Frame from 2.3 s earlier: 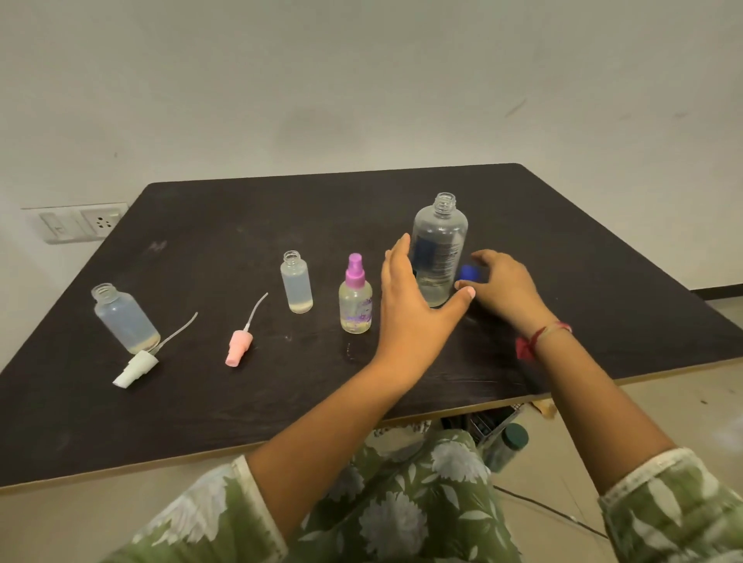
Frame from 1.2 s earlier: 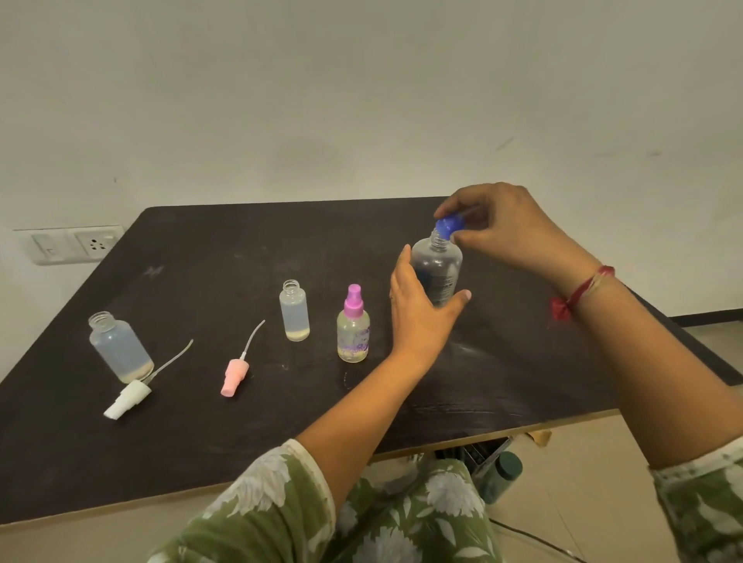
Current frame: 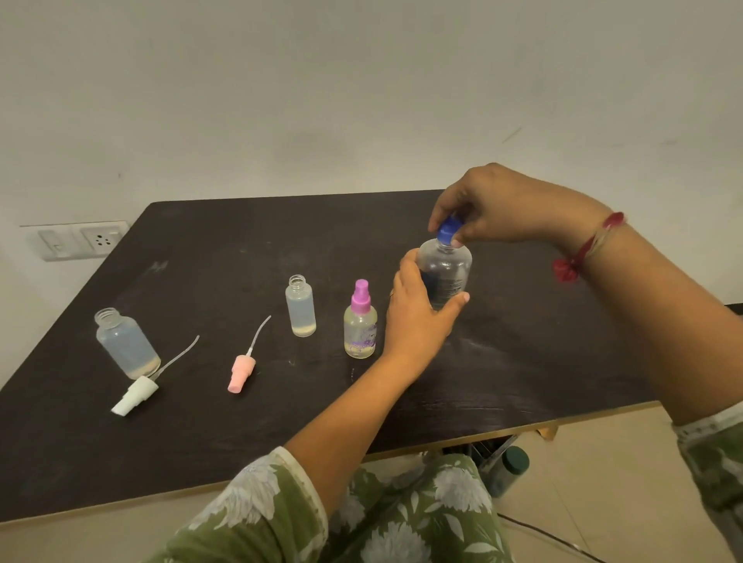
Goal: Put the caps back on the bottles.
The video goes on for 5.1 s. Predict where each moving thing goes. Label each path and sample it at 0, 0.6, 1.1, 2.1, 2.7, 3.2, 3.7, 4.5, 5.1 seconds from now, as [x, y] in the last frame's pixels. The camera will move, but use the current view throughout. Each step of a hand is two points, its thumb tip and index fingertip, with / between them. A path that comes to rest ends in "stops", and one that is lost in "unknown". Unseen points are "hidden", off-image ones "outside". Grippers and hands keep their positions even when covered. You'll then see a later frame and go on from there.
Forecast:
right hand: [452, 244]/[431, 233] [448, 244]/[435, 229] [445, 245]/[436, 230] [462, 256]/[411, 220] [435, 240]/[444, 233] [455, 246]/[431, 225] [424, 232]/[473, 232] [415, 236]/[493, 223] [420, 231]/[460, 233]

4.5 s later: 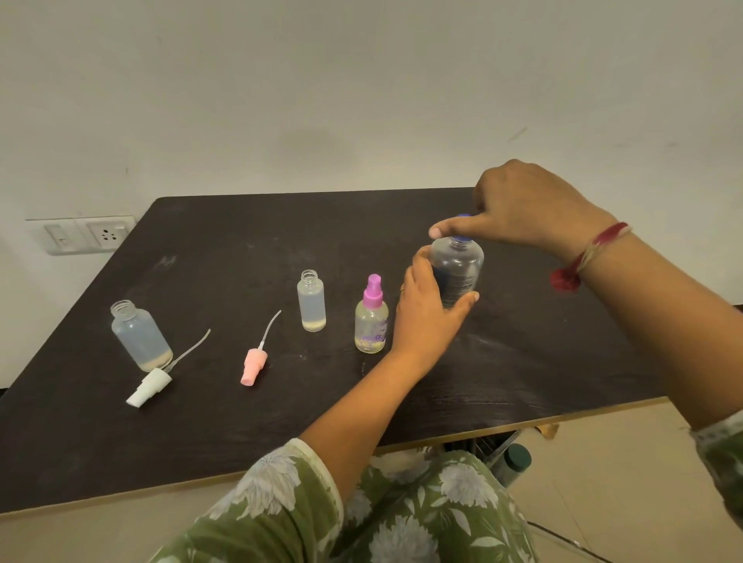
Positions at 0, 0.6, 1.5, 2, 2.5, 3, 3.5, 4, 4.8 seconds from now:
left hand: [477, 293]/[433, 247] [477, 292]/[431, 246] [476, 293]/[432, 246] [475, 292]/[431, 246] [476, 292]/[431, 246] [476, 293]/[432, 246] [476, 293]/[430, 247] [476, 294]/[432, 247] [491, 338]/[429, 264]
right hand: [429, 232]/[506, 220] [433, 227]/[472, 230] [436, 242]/[455, 213] [442, 233]/[462, 229] [455, 238]/[461, 225] [458, 242]/[448, 225] [447, 253]/[441, 203] [444, 234]/[465, 228] [450, 207]/[477, 175]

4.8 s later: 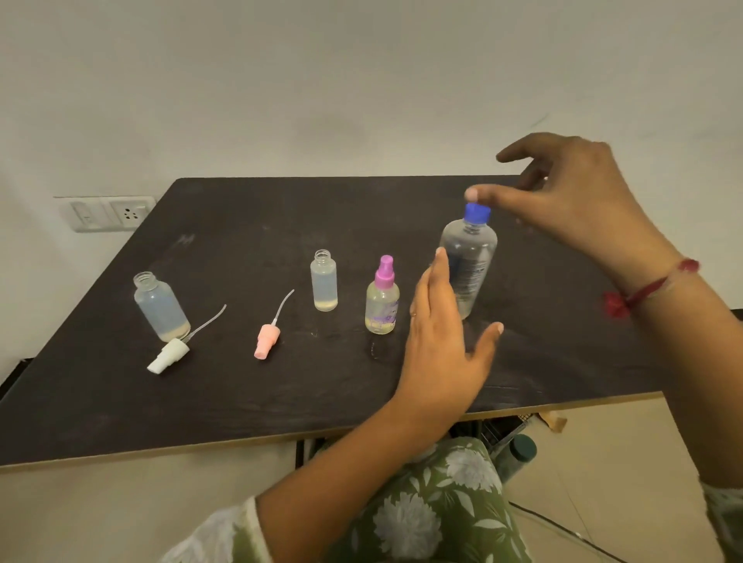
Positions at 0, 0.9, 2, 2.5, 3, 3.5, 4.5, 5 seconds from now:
light pink spray nozzle: [267, 340] [253, 334] [289, 214] [340, 199] [325, 207] [286, 277] [288, 282] [290, 281]
small clear bottle: [324, 282] [324, 282] [324, 282] [325, 278] [323, 283] [297, 315] stops
left hand: [501, 322]/[441, 246] [262, 325]/[254, 327] [301, 241]/[223, 149] [349, 295]/[317, 254] [340, 295]/[326, 280] [316, 320]/[307, 308] [307, 323]/[306, 303] [312, 319]/[306, 301]
right hand: [464, 188]/[493, 157] [273, 338]/[279, 319] [290, 216]/[294, 207] [330, 210]/[343, 194] [319, 221]/[327, 202] [275, 299]/[292, 271] [281, 307]/[295, 256] [289, 291]/[292, 257]

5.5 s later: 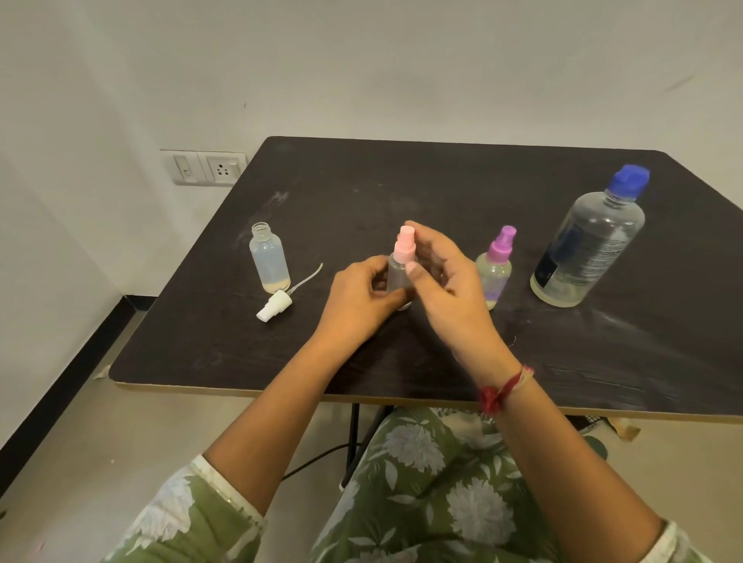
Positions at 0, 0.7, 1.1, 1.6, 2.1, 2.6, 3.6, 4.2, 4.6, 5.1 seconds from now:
light pink spray nozzle: [404, 246] [405, 246] [412, 247] [407, 244] [417, 241] [422, 238] stops
small clear bottle: [398, 280] [400, 281] [406, 283] [405, 282] [417, 277] [394, 280] stops
white spray nozzle: [275, 305] [275, 305] [275, 305] [275, 305] [275, 305] [275, 305] [271, 319] [346, 181] [354, 177] [363, 191]
small clear bottle: [269, 259] [269, 259] [269, 259] [269, 259] [269, 259] [269, 259] [269, 259] [270, 256] [313, 275] [331, 278]
left hand: [411, 288]/[407, 269] [413, 289]/[408, 270] [415, 294]/[416, 270] [418, 292]/[412, 268] [424, 284]/[416, 268] [417, 293]/[392, 253] [276, 323]/[242, 274] [299, 256]/[272, 237] [340, 282]/[320, 262] [358, 286]/[337, 261]
right hand: [407, 261]/[406, 225] [401, 257]/[396, 231] [398, 258]/[392, 234] [399, 253]/[393, 239] [414, 251]/[408, 235] [397, 287]/[406, 242] [288, 317]/[275, 315] [343, 184]/[349, 161] [348, 176]/[353, 166] [358, 190]/[366, 179]

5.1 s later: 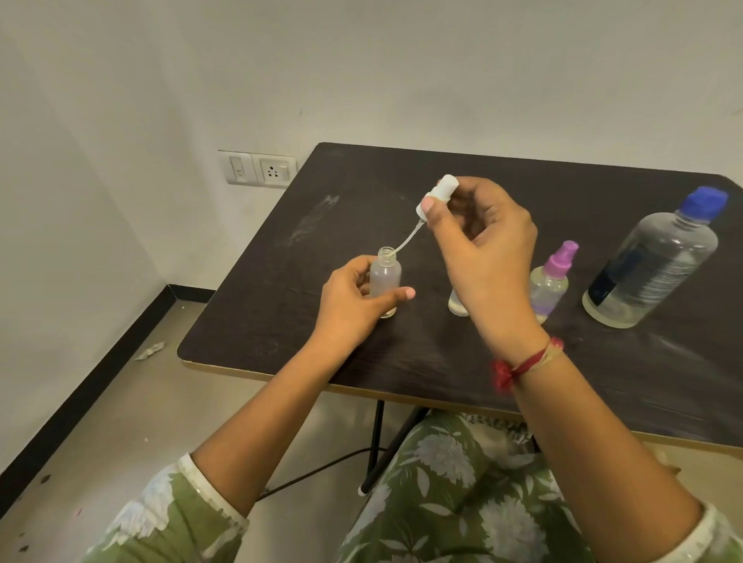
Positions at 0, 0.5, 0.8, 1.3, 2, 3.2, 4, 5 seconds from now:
white spray nozzle: [437, 197] [391, 235] [388, 241] [387, 242] [389, 242] [388, 247] stops
left hand: [412, 289]/[392, 264] [411, 289]/[395, 266] [413, 290]/[397, 265] [411, 288]/[398, 264] [407, 289]/[397, 263] [399, 288]/[393, 265] [405, 288]/[396, 264] [397, 291]/[396, 266]
right hand: [432, 196]/[438, 186] [383, 235]/[389, 225] [382, 247]/[384, 228] [380, 252]/[385, 237] [377, 252]/[393, 222] [386, 285]/[398, 236] [380, 264]/[380, 228] [387, 260]/[388, 239]

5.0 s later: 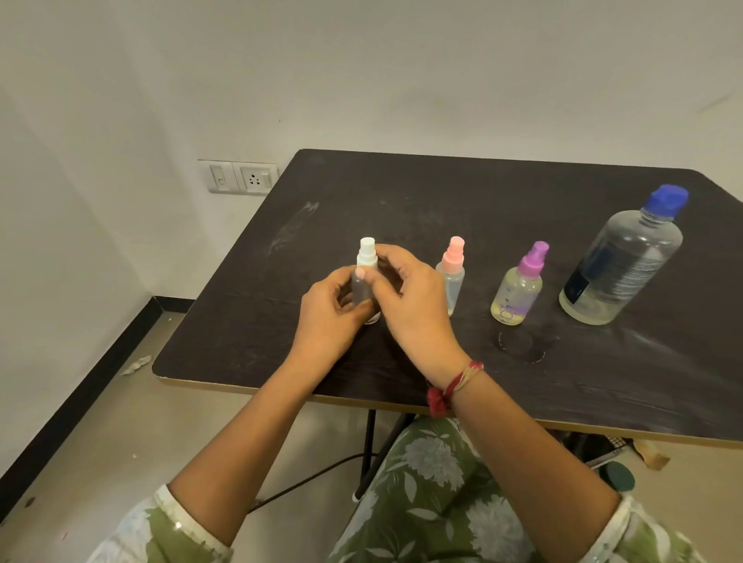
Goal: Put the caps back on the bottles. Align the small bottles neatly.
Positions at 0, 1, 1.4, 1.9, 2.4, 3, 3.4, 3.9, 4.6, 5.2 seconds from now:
blue bottle cap: [666, 201] [666, 201] [656, 200] [626, 146] [543, 86] [507, 85] [502, 90] [501, 88] [522, 74] [522, 74]
large clear bottle with blue label: [620, 266] [620, 266] [619, 267] [588, 222] [523, 157] [493, 134] [490, 136] [490, 133] [507, 123] [507, 123]
left hand: [375, 297]/[374, 271] [633, 338]/[614, 280] [647, 336]/[622, 269] [573, 161]/[559, 101] [417, 133]/[409, 111] [434, 159]/[427, 143] [423, 167]/[418, 150] [420, 171]/[414, 153] [378, 196]/[380, 186] [393, 241]/[398, 231]
right hand: [362, 267]/[362, 245] [639, 274]/[717, 238] [581, 280]/[623, 242] [552, 235]/[589, 197] [496, 167]/[524, 134] [477, 142]/[506, 119] [474, 143]/[503, 125] [473, 144]/[505, 121] [531, 287]/[514, 263] [507, 313]/[524, 270]

